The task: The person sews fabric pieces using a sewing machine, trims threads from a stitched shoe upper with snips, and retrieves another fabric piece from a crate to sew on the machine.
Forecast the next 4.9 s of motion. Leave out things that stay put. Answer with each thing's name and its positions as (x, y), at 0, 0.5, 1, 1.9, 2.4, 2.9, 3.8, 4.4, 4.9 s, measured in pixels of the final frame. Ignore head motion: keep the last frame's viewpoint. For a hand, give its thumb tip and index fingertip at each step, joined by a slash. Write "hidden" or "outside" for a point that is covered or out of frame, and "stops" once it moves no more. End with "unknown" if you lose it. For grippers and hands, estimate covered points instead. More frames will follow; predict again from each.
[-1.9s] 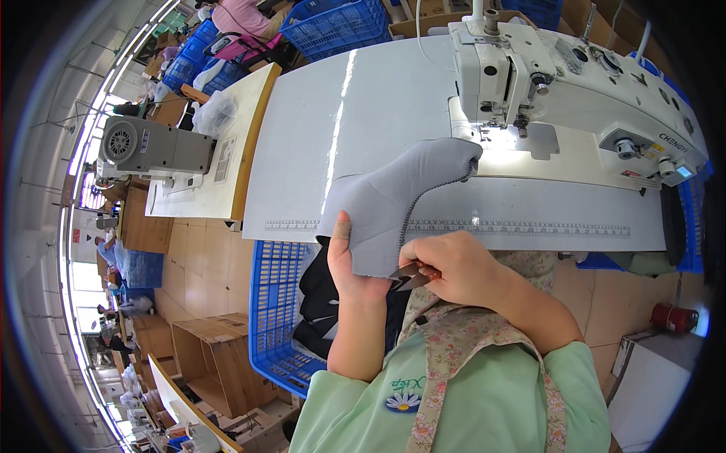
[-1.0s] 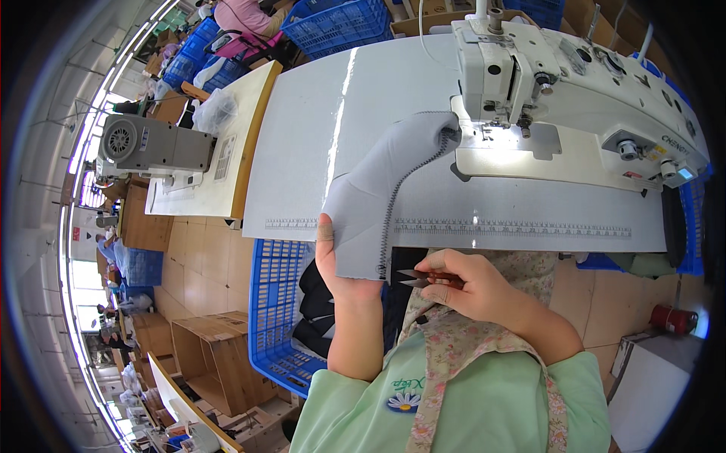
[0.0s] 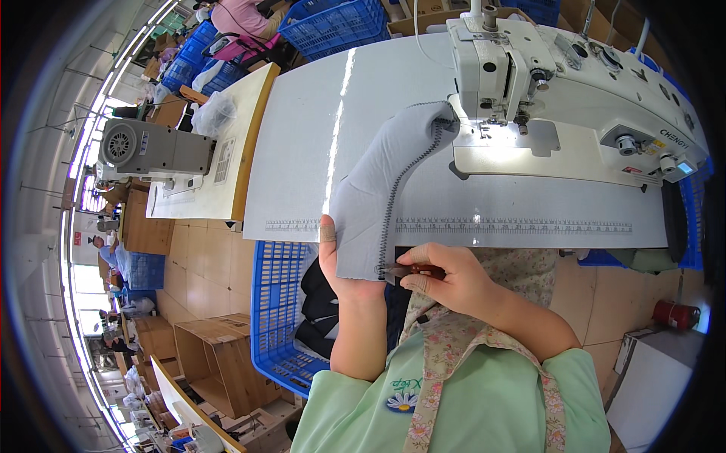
red-handled thread snips: (413, 271) (422, 267) (420, 267) (430, 263) (422, 269) (434, 261) (453, 279) (425, 277) (437, 272)
left hand: (322, 221)/(350, 193) (321, 221)/(348, 193) (322, 220)/(352, 194) (324, 220)/(348, 194) (322, 220)/(353, 195) (326, 219)/(350, 192) (305, 220)/(330, 190) (316, 219)/(342, 189) (318, 219)/(344, 190)
right hand: (404, 285)/(403, 261) (413, 283)/(411, 257) (411, 285)/(409, 259) (421, 283)/(418, 255) (411, 286)/(410, 259) (418, 278)/(418, 251) (447, 296)/(445, 270) (409, 294)/(410, 280) (414, 291)/(417, 277)

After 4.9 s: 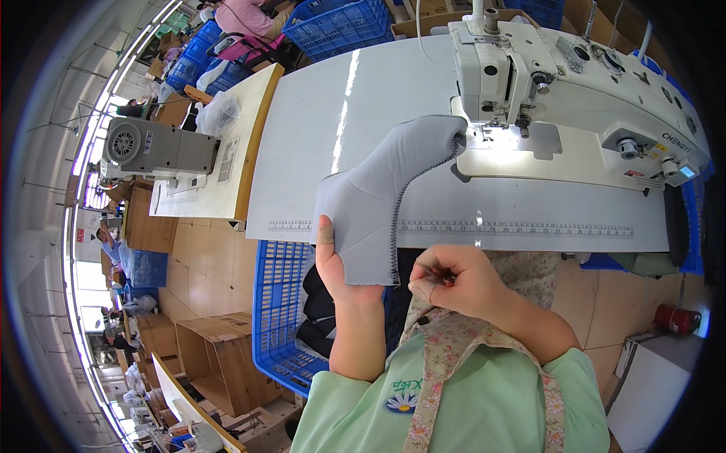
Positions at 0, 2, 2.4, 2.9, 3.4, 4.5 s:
gray stitched fabric shoe upper: (374, 193) (389, 195) (391, 197) (392, 195) (386, 188) (374, 183)
red-handled thread snips: (437, 274) (432, 270) (428, 276) (436, 263) (437, 266) (422, 289)
left hand: (319, 220)/(346, 192) (331, 220)/(361, 195) (336, 218)/(367, 193) (335, 218)/(364, 194) (329, 217)/(361, 194) (315, 222)/(347, 192)
right hand: (413, 292)/(417, 279) (415, 283)/(413, 269) (422, 287)/(413, 272) (417, 274)/(418, 263) (419, 280)/(417, 260) (425, 300)/(409, 269)

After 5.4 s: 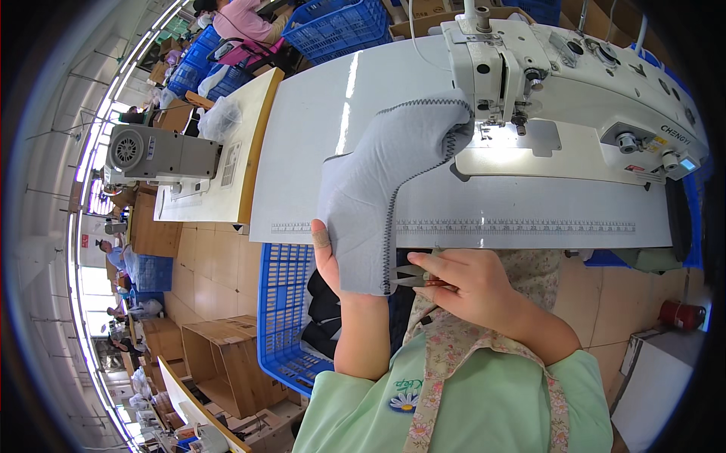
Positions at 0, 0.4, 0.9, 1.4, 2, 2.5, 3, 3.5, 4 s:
gray stitched fabric shoe upper: (369, 183) (369, 182) (367, 189) (368, 190) (370, 191) (371, 189) (373, 189) (369, 192) (377, 196)
red-handled thread snips: (427, 277) (429, 276) (426, 278) (429, 262) (426, 259) (428, 265) (429, 262) (427, 273) (433, 262)
right hand: (423, 293)/(413, 259) (422, 290)/(414, 258) (415, 293)/(417, 276) (408, 271)/(413, 275) (407, 274)/(413, 281) (407, 280)/(412, 284) (409, 278)/(413, 280) (415, 286)/(412, 274) (410, 273)/(415, 275)

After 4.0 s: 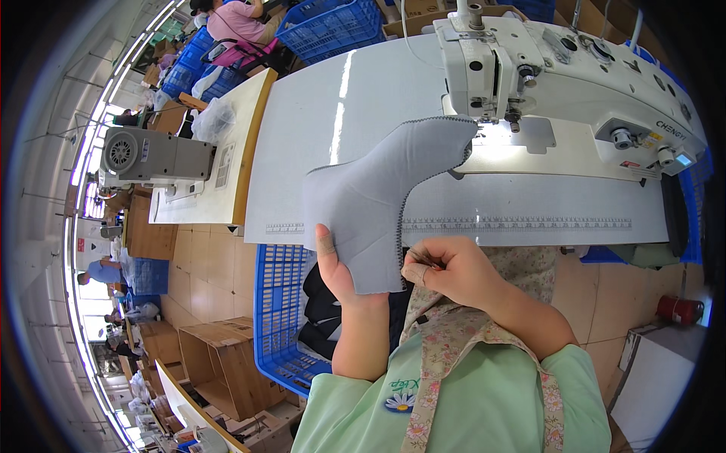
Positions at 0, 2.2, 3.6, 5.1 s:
right hand: (404, 273)/(410, 274) (407, 277)/(412, 280) (405, 271)/(409, 277) (411, 288)/(414, 289)

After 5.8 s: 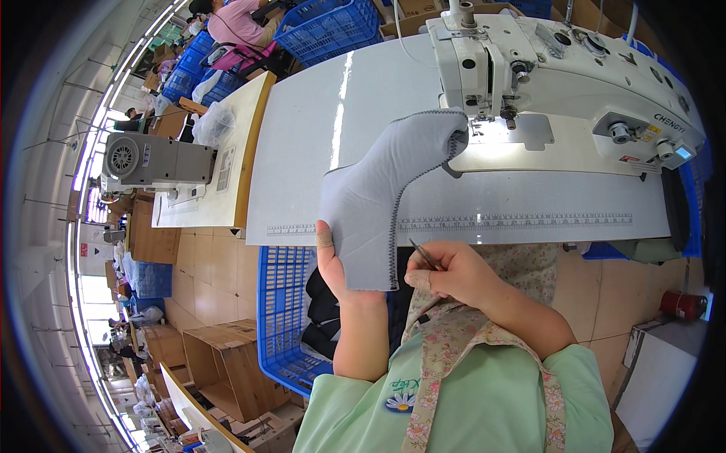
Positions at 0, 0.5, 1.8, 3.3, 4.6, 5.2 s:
red-handled thread snips: (429, 258) (428, 273) (432, 267) (433, 268) (412, 278) (411, 280)
right hand: (408, 279)/(412, 280) (412, 286)/(414, 271) (409, 284)/(413, 283) (410, 284)/(415, 281) (411, 289)/(405, 266) (410, 294)/(405, 269)

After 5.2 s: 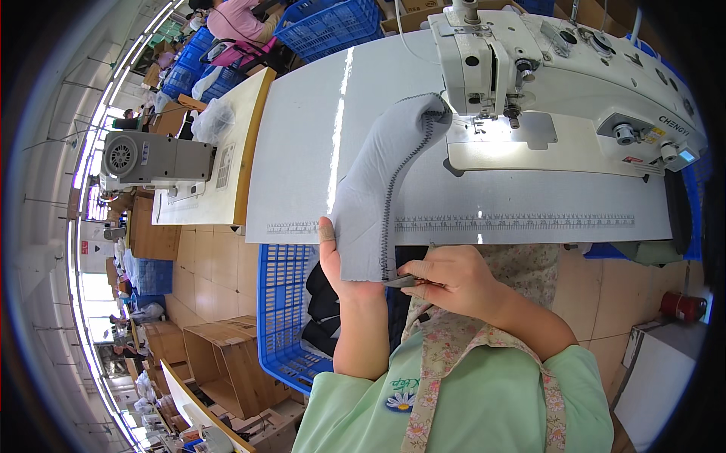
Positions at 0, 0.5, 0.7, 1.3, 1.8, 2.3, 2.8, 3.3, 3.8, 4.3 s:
gray stitched fabric shoe upper: (370, 183) (377, 185) (374, 189) (343, 193) (360, 187) (361, 187) (369, 187) (372, 189) (375, 187) (377, 183)
red-handled thread snips: (412, 281) (427, 264) (426, 264) (422, 267) (438, 257) (427, 275) (423, 274) (424, 272) (427, 269) (436, 269)
left hand: (321, 222)/(348, 196) (322, 223)/(353, 197) (321, 225)/(351, 197) (306, 246)/(323, 204) (310, 231)/(335, 196) (309, 229)/(336, 193) (312, 227)/(341, 194) (315, 226)/(344, 193) (319, 222)/(348, 191) (319, 219)/(352, 188)
right hand: (411, 295)/(406, 270) (407, 279)/(410, 263) (409, 277)/(409, 267) (407, 279)/(408, 274) (416, 272)/(416, 263) (425, 291)/(417, 258) (425, 291)/(415, 263) (431, 283)/(417, 261) (434, 278)/(421, 258) (436, 288)/(423, 248)

